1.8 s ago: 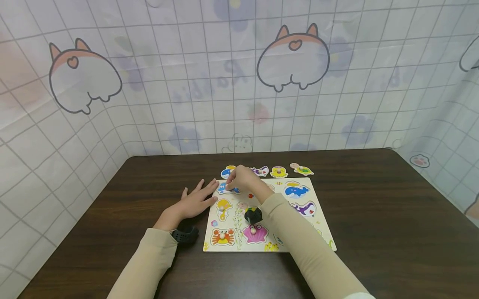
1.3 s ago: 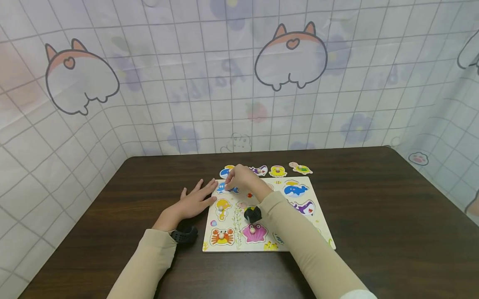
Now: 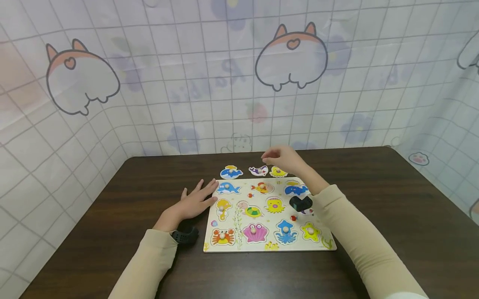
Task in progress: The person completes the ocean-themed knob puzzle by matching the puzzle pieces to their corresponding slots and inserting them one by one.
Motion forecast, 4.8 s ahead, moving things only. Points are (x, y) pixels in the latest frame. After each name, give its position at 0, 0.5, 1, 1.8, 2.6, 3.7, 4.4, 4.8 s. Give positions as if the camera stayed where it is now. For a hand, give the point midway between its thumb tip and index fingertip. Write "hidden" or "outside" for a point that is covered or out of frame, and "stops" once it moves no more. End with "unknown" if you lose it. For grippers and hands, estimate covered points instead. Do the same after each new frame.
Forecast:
green turtle puzzle piece: (301, 168) (301, 168) (301, 168) (299, 169) (294, 164) (268, 183) (255, 201) (250, 207)
right hand: (262, 160) (287, 156) (297, 165) (297, 168) (292, 164) (268, 183) (255, 200) (251, 205)

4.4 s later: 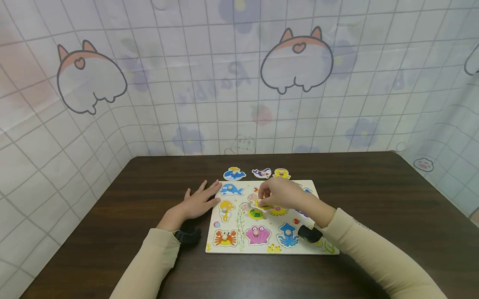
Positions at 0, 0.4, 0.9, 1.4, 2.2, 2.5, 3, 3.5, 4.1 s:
green turtle puzzle piece: (259, 203) (254, 209) stops
right hand: (259, 202) (255, 207) (252, 210) (251, 210) (251, 211) (251, 211) (250, 207) (256, 185) (273, 160)

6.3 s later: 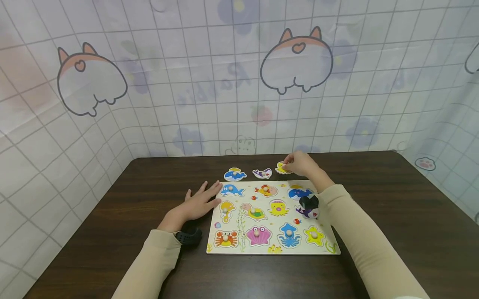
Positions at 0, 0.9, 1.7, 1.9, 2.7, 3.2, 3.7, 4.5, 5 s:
yellow octopus puzzle piece: (284, 168) (283, 179) (277, 201) (277, 204) stops
right hand: (281, 167) (281, 177) (275, 197) (275, 199) (275, 205) (275, 205) (275, 205) (278, 180) (269, 166)

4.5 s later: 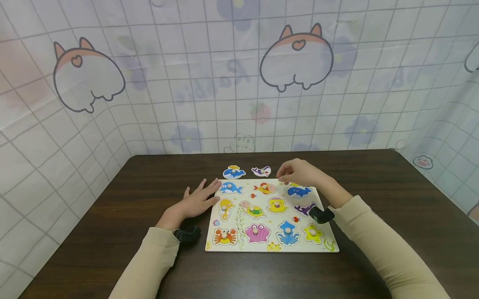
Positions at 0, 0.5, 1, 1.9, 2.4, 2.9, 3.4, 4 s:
purple and white whale puzzle piece: (262, 171) (262, 171) (262, 171) (262, 172) (264, 170) (267, 167) (273, 175) (289, 190)
right hand: (277, 178) (268, 164) (262, 169) (261, 173) (264, 171) (266, 169) (274, 176) (288, 190)

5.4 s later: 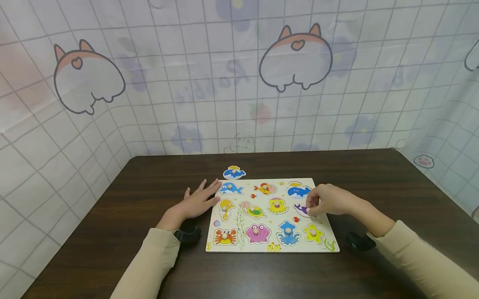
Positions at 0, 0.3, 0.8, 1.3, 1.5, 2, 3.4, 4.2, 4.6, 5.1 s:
blue spouting whale puzzle piece: (234, 173) (234, 173) (234, 173) (234, 173) (234, 173) (234, 173) (233, 173) (243, 171) (244, 171) (248, 165)
right hand: (304, 211) (305, 211) (304, 209) (293, 181) (284, 175) (263, 163) (234, 171) (242, 171) (243, 169) (246, 163)

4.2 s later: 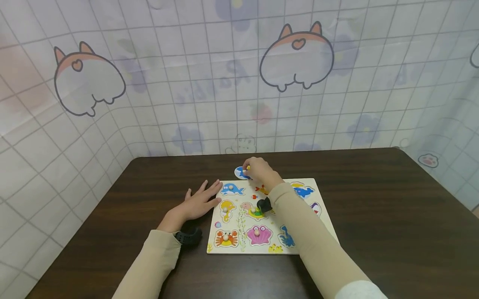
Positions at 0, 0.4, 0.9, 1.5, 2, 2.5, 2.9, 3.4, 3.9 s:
blue spouting whale puzzle piece: (244, 172) (245, 172) (249, 166) (265, 171) (277, 181) (292, 184) (299, 190) (300, 191) hidden
right hand: (243, 171) (244, 170) (247, 164) (263, 169) (276, 179) (291, 182) (297, 188) (296, 189) unknown

